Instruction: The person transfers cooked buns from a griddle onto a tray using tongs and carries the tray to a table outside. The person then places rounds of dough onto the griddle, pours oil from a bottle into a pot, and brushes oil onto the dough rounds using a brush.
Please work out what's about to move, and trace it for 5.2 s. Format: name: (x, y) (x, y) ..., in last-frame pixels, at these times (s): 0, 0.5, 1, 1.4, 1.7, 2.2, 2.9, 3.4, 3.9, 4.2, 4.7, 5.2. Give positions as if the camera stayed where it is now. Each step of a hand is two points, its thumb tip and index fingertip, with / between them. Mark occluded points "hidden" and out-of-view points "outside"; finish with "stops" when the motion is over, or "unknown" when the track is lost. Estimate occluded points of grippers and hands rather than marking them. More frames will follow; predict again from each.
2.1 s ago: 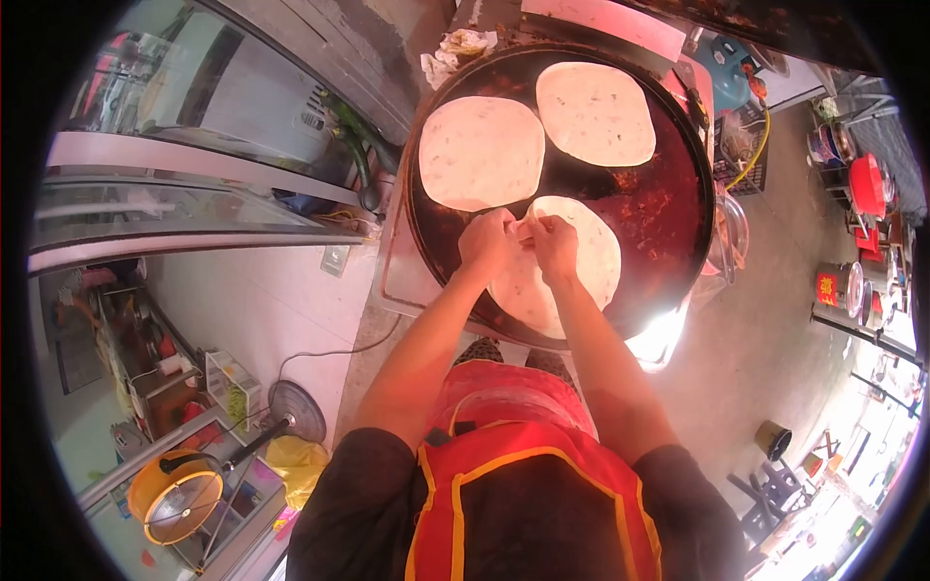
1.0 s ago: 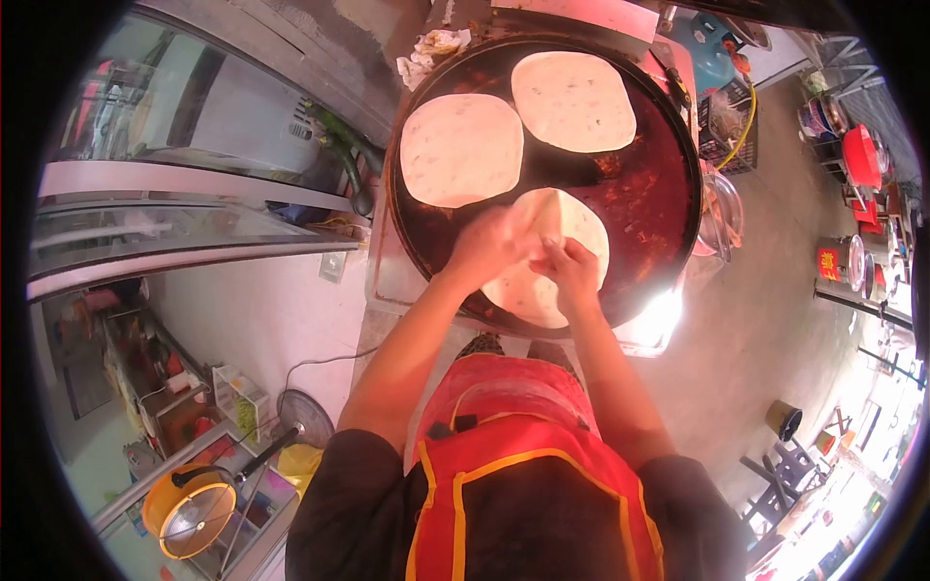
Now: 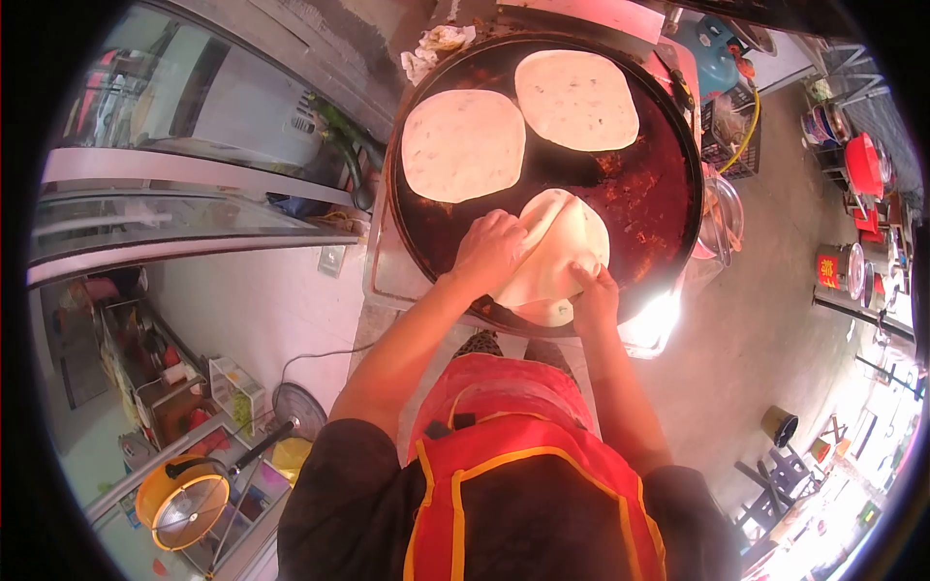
flat dough round: (555, 254) (559, 253) (564, 254) (564, 251) (569, 254) (577, 252) (591, 274) (730, 214) (739, 148) (687, 151) (646, 187) (637, 193)
flat dough round: (529, 267) (531, 264) (532, 256) (530, 252) (528, 250) (535, 248) (533, 245) (541, 250) (564, 241) (560, 242) (552, 247) (535, 253)
left hand: (519, 241)/(523, 232) (521, 239)/(519, 231) (527, 254)/(516, 221) (525, 272)/(517, 235) (524, 263)/(515, 223) (550, 271)/(544, 229) (566, 252)/(567, 216) (567, 269)/(570, 226) (601, 235)/(595, 196) (603, 214)/(599, 194) (544, 236)/(539, 216) (524, 286)/(523, 228)
right hand: (575, 263)/(575, 255) (576, 263)/(575, 255) (579, 262)/(576, 253) (575, 258)/(573, 249) (584, 260)/(580, 250) (552, 238)/(542, 221) (597, 261)/(600, 242) (720, 193)/(723, 167) (729, 116)/(726, 104) (671, 135)/(655, 126) (679, 191)/(652, 179) (533, 273)/(536, 230)

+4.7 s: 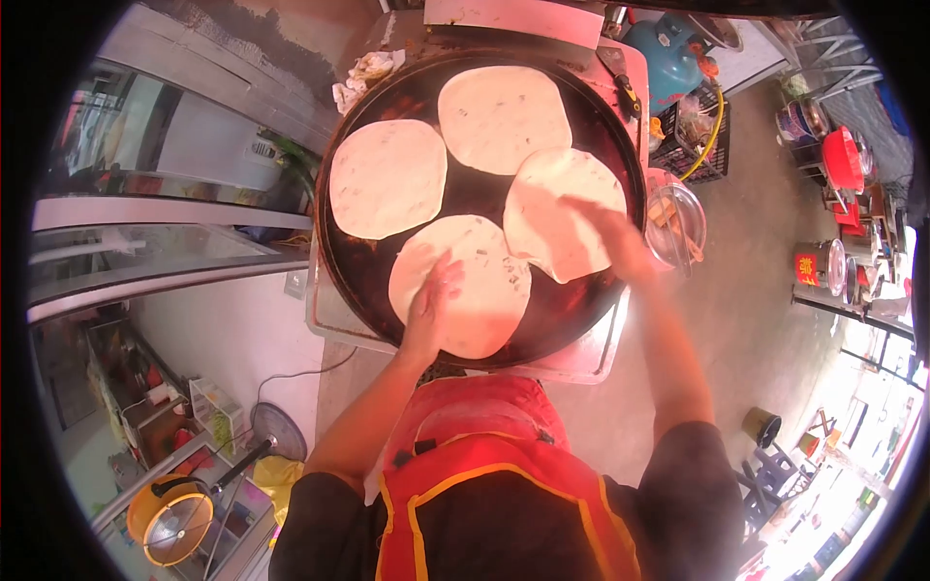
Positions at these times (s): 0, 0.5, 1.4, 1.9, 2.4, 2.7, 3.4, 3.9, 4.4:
left hand: (446, 278)/(448, 254) (446, 320)/(441, 263) (532, 273)/(538, 232) (514, 185)/(501, 147) (483, 146)/(469, 105) (523, 215)/(532, 171) (536, 243)/(544, 195) (428, 318)/(424, 267) (435, 328)/(428, 274)
right hand: (601, 216)/(573, 203) (450, 309)/(451, 266) (555, 233)/(583, 199) (543, 160)/(565, 125) (493, 115)/(511, 86) (573, 170)/(592, 140) (559, 223)/(583, 192) (443, 308)/(447, 265) (443, 311)/(449, 267)

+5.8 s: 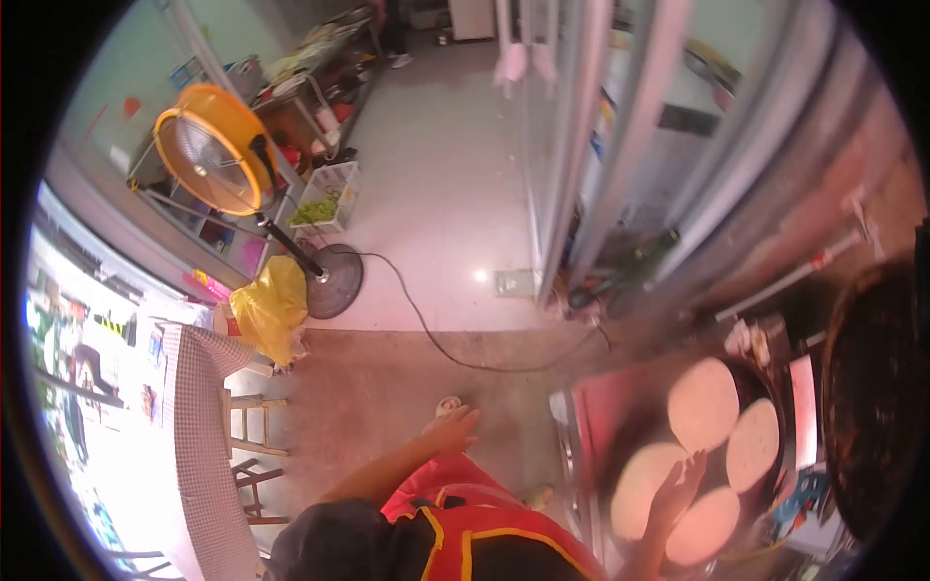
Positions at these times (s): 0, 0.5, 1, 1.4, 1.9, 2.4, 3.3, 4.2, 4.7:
metal pot with yellow brush: hidden hidden hidden hidden (250, 86) (250, 86) (243, 92) (299, 53) (307, 60)
left hand: (479, 436)/(482, 410) (385, 293)/(387, 282) (371, 139)/(367, 140) (360, 92)/(357, 95) (338, 40)/(337, 44) (280, 53)/(279, 56) (247, 89)/(247, 92) (296, 48)/(297, 47) (319, 48)/(322, 50)
right hand: (678, 463)/(701, 449) (449, 252)/(458, 227) (397, 75)/(397, 65) (435, 86)/(436, 82) (470, 75)/(473, 77) (385, 34)/(387, 35) (370, 38)/(374, 38) (381, 46)/(383, 48) (411, 35)/(414, 37)

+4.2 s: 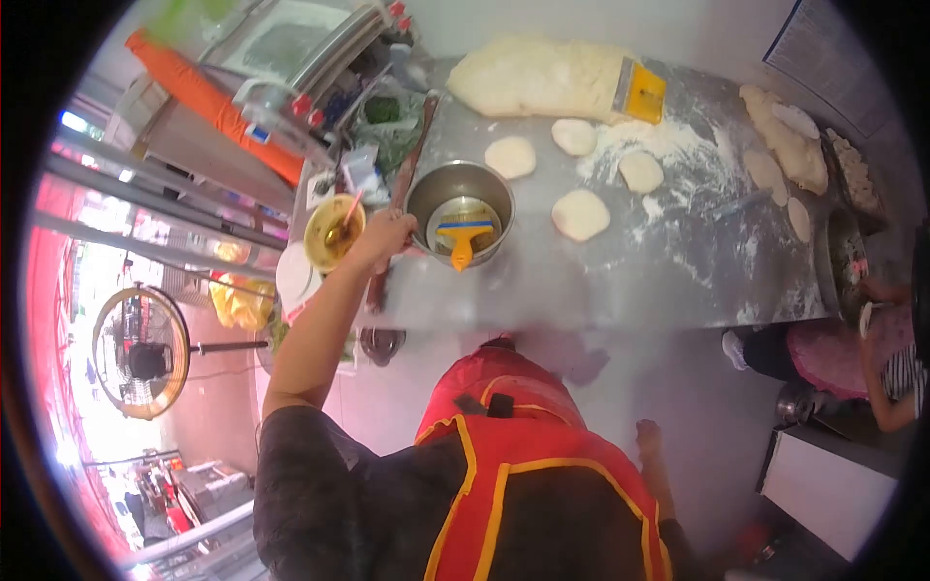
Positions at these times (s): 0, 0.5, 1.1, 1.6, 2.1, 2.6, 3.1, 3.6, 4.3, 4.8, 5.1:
metal pot with yellow brush: (459, 214) (450, 266) stops
large plastic oil bottle: hidden hidden (648, 574) (648, 574) (648, 574) (648, 574) (656, 580) outside (716, 577) (690, 550) (578, 524)
left hand: (416, 219)/(414, 229) (450, 324)/(454, 332) (570, 469)/(563, 466) (603, 524)/(603, 516) (707, 536)/(701, 533) (711, 565)/(706, 563) (712, 566)/(707, 564) (711, 567)/(707, 564) (678, 567)/(673, 566) (617, 530)/(634, 517) (511, 530)/(523, 509)
right hand: (635, 425)/(639, 421) (615, 513)/(618, 511) outside outside outside outside outside outside outside outside outside

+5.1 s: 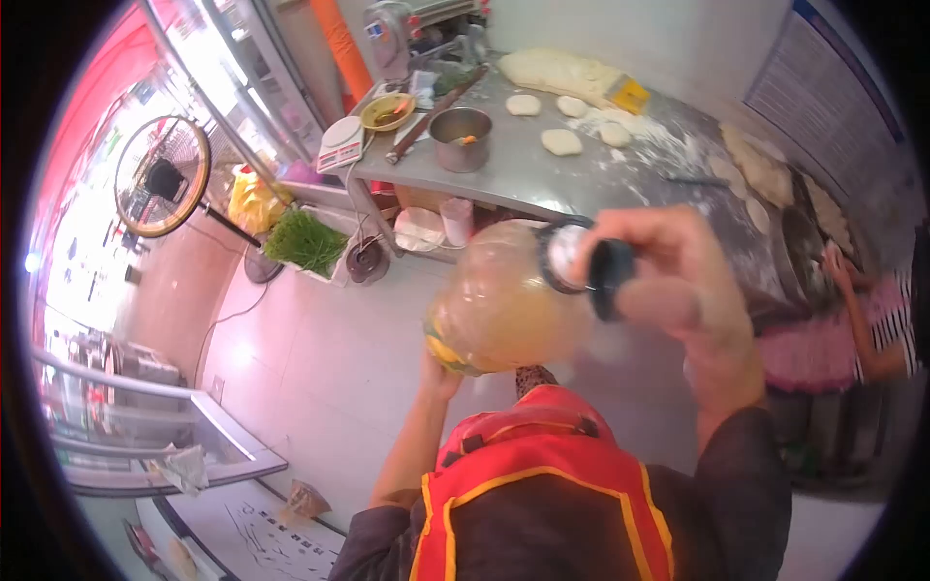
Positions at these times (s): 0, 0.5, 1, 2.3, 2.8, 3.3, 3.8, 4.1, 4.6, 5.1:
large plastic oil bottle: (509, 299) (387, 209) (365, 173) (371, 160) (370, 158) (360, 179) (365, 160) stops
left hand: (433, 327)/(453, 309) (327, 247)/(349, 247) (289, 181)/(315, 196) (291, 168)/(320, 186) (289, 169)/(318, 187) (285, 168)/(313, 184) (283, 173)/(303, 189) (282, 174)/(297, 191) (285, 165)/(301, 185) (285, 166)/(303, 186)
right hand: (621, 304)/(592, 271) (406, 140)/(410, 127) (405, 121)/(409, 117) (420, 102)/(421, 105) (421, 99)/(424, 103) unknown

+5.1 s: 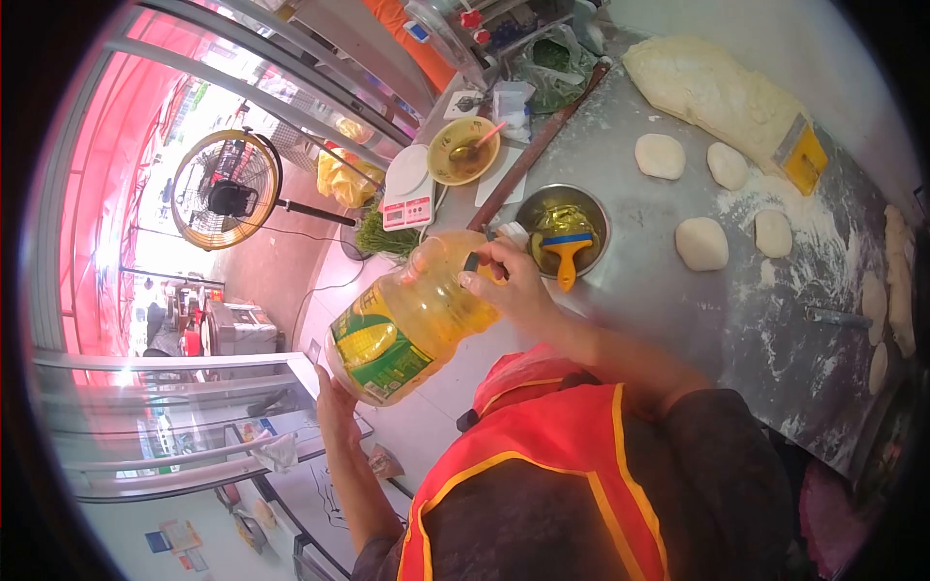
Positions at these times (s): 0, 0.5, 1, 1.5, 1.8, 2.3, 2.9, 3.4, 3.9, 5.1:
large plastic oil bottle: (413, 315) (414, 316) (420, 316) (448, 319) (461, 328) (459, 341) (462, 294) (470, 280) (476, 282) (434, 268)
right hand: (466, 281)/(477, 265) (464, 282)/(476, 267) (466, 281)/(476, 266) (441, 287)/(456, 265) (428, 308)/(443, 284) (361, 326)/(372, 329) (456, 304)/(466, 305) (475, 287)/(482, 282) (488, 281)/(483, 272) (578, 309)/(590, 281)

